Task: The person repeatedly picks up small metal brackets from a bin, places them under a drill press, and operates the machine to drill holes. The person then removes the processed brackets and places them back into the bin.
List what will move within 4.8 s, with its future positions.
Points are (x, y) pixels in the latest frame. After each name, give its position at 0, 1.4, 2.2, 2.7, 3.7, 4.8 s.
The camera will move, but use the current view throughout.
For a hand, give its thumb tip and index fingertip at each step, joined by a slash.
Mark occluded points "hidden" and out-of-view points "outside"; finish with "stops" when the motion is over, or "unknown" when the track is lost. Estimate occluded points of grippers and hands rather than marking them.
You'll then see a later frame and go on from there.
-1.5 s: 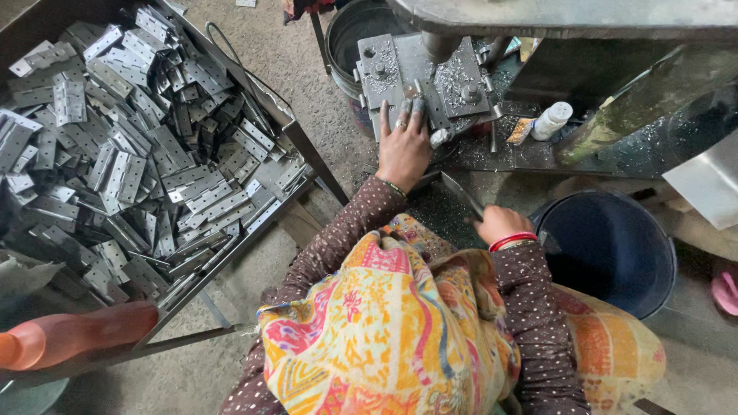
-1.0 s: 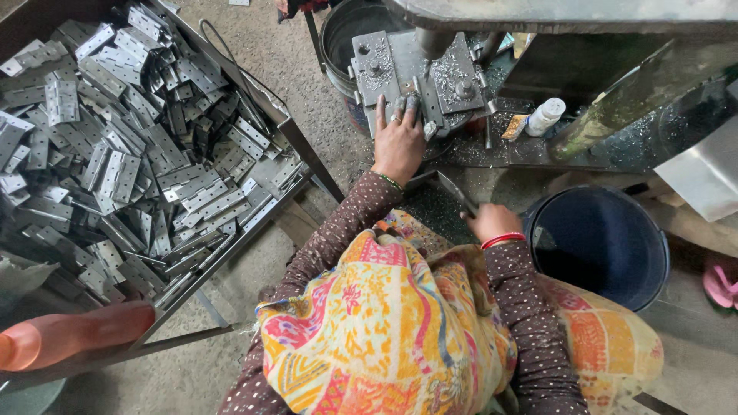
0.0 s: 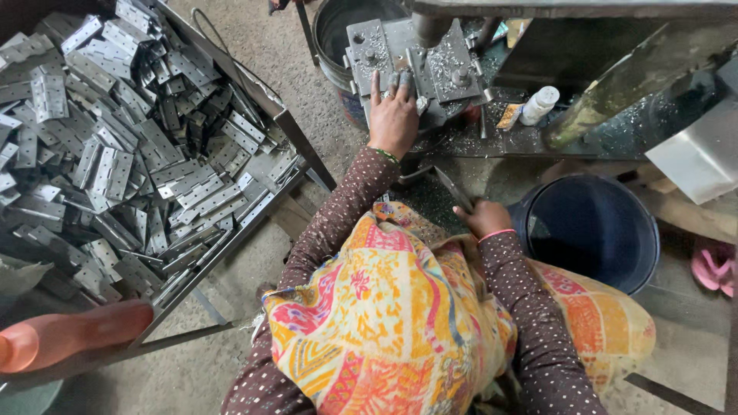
metal drill press lever handle: (454, 190) (456, 190) (454, 193) (458, 179) (468, 180) (454, 188)
steel hinge bracket: (411, 73) (414, 58) (405, 43) stops
left hand: (410, 107)/(409, 91) (410, 104)/(410, 99) (408, 98)/(408, 92) (286, 160)/(270, 144) (204, 167)/(206, 148) (290, 153)/(297, 133)
right hand: (453, 212)/(471, 212) (455, 210)/(469, 211) (456, 211)/(471, 211) (458, 204)/(486, 209) (467, 204)/(496, 210) (455, 209)/(477, 213)

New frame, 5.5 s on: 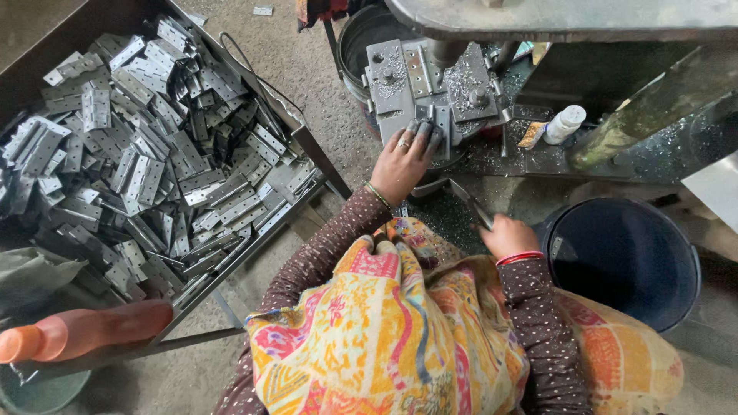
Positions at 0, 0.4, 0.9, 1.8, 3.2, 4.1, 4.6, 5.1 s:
steel hinge bracket: (434, 129) (429, 124) (430, 109) (431, 114) (427, 101) (423, 90) (422, 76) (425, 70)
left hand: (423, 155)/(436, 130) (429, 156)/(440, 130) (447, 134)/(447, 114) (430, 143)/(425, 126) (425, 124)/(422, 104) (419, 124)/(419, 103) (421, 119)/(419, 108) (424, 111)/(426, 98)

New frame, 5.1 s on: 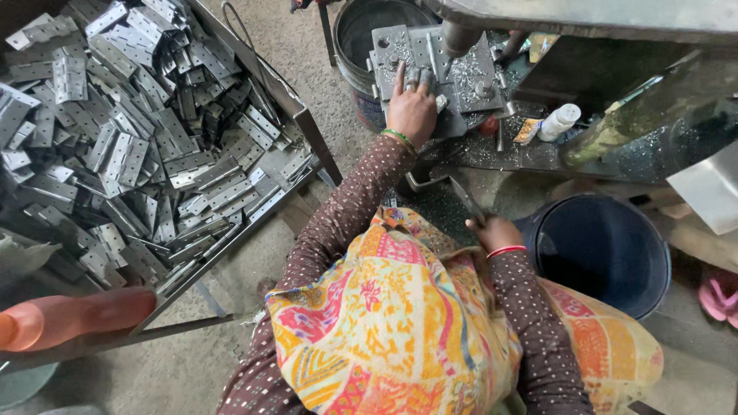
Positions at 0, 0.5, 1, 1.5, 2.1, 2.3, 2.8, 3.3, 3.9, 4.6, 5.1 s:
metal drill press lever handle: (468, 202) (471, 198) (469, 199) (472, 199) (463, 204) (467, 199) (465, 203) (469, 198) (470, 195) (472, 193) (478, 188)
steel hinge bracket: (431, 55) (453, 135) (420, 108) (444, 110) (436, 95) (437, 96) (436, 80) (434, 70) (431, 65) (426, 52) (426, 52)
left hand: (428, 97)/(430, 85) (442, 154)/(446, 140) (430, 130)/(432, 103) (445, 145)/(439, 114) (435, 127)/(433, 101) (431, 129)/(433, 107) (431, 124)/(430, 106) (430, 113)/(429, 95) (427, 109)/(433, 96) (380, 155)/(374, 131) (227, 171)/(228, 147)
right hand: (467, 224)/(480, 225) (470, 218)/(492, 217) (469, 218)/(489, 216) (470, 219)/(490, 217) (465, 221)/(479, 223) (469, 224)/(488, 229) (464, 221)/(478, 221) (471, 221)/(488, 223) (478, 221)/(495, 223) (473, 217)/(496, 221) (477, 212)/(504, 223)

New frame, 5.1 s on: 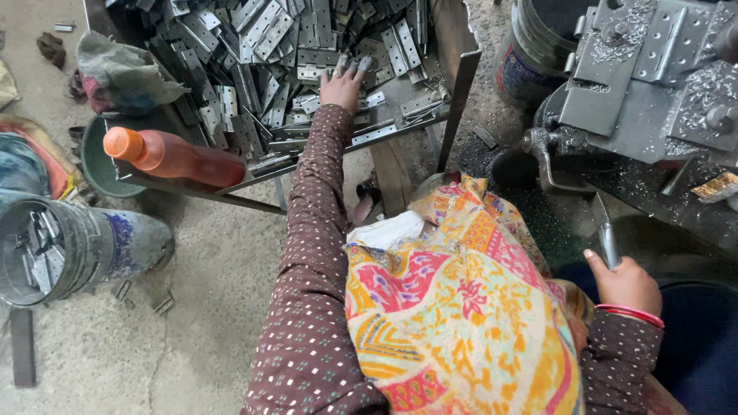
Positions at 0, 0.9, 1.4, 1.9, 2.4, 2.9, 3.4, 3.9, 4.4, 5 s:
metal drill press lever handle: (604, 228) (608, 232) (605, 238) (593, 235) (584, 233) (586, 237) (570, 238) (576, 233) (584, 230) (569, 240)
steel hinge bracket: hidden (358, 104) (368, 112) (588, 95) (599, 124) (624, 112) (629, 112) (642, 84) (639, 101) (641, 83)
left hand: (351, 89)/(364, 66) (368, 113)/(364, 90) (367, 120)/(377, 106) (568, 121)/(598, 100) (565, 174)/(581, 134) (606, 142)/(623, 117) (600, 147)/(614, 124) (613, 126)/(624, 106) (585, 155)/(610, 117) (603, 135)/(603, 125)
right hand: (588, 253)/(611, 278) (592, 256)/(615, 282) (589, 258)/(613, 281) (579, 258)/(598, 273) (573, 257)/(592, 270) (574, 259)/(595, 273) (561, 255)/(573, 265) (569, 252)/(582, 266) (573, 258)/(589, 275) (565, 254)/(579, 267)

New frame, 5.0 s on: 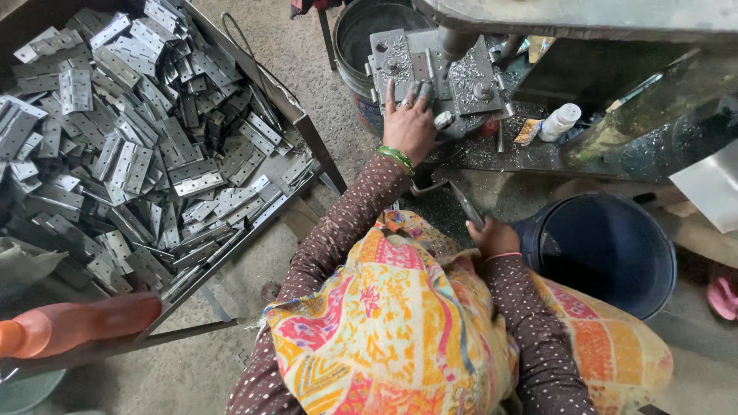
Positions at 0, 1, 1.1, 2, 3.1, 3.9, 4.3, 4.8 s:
steel hinge bracket: (432, 74) (436, 59) (436, 65) (423, 105) (439, 89) (438, 82) (433, 72) (436, 68)
left hand: (431, 120)/(428, 113) (427, 102)/(431, 83) (431, 118)/(430, 104) (429, 121)/(441, 98) (432, 124)/(430, 101) (432, 122)/(432, 102) (426, 107)/(430, 83) (427, 112)/(428, 100)

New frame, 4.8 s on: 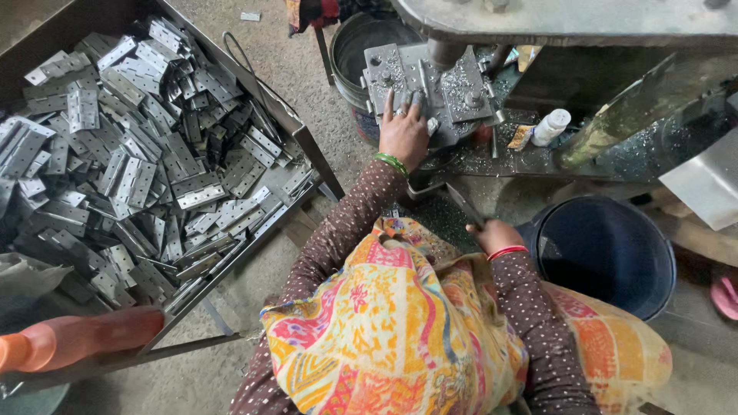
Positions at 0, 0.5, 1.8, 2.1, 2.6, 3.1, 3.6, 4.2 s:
steel hinge bracket: (424, 83) (419, 65) (413, 71) stops
steel hinge bracket: hidden hidden (238, 206) (323, 159) (421, 136) (425, 116) (414, 111) (425, 105)
left hand: (419, 125)/(420, 114) (418, 117)/(416, 111) (243, 216)/(237, 201) (319, 177)/(303, 138) (422, 171)/(418, 150) (423, 140)/(423, 120) (399, 127)/(398, 113) (425, 136)/(425, 122)
right hand: (467, 227)/(481, 225) (468, 225)/(484, 228) (469, 225)/(496, 232) (466, 231)/(492, 237) (466, 231)/(492, 236) (473, 232)/(493, 237) (471, 238)/(488, 239) (475, 232)/(497, 235)

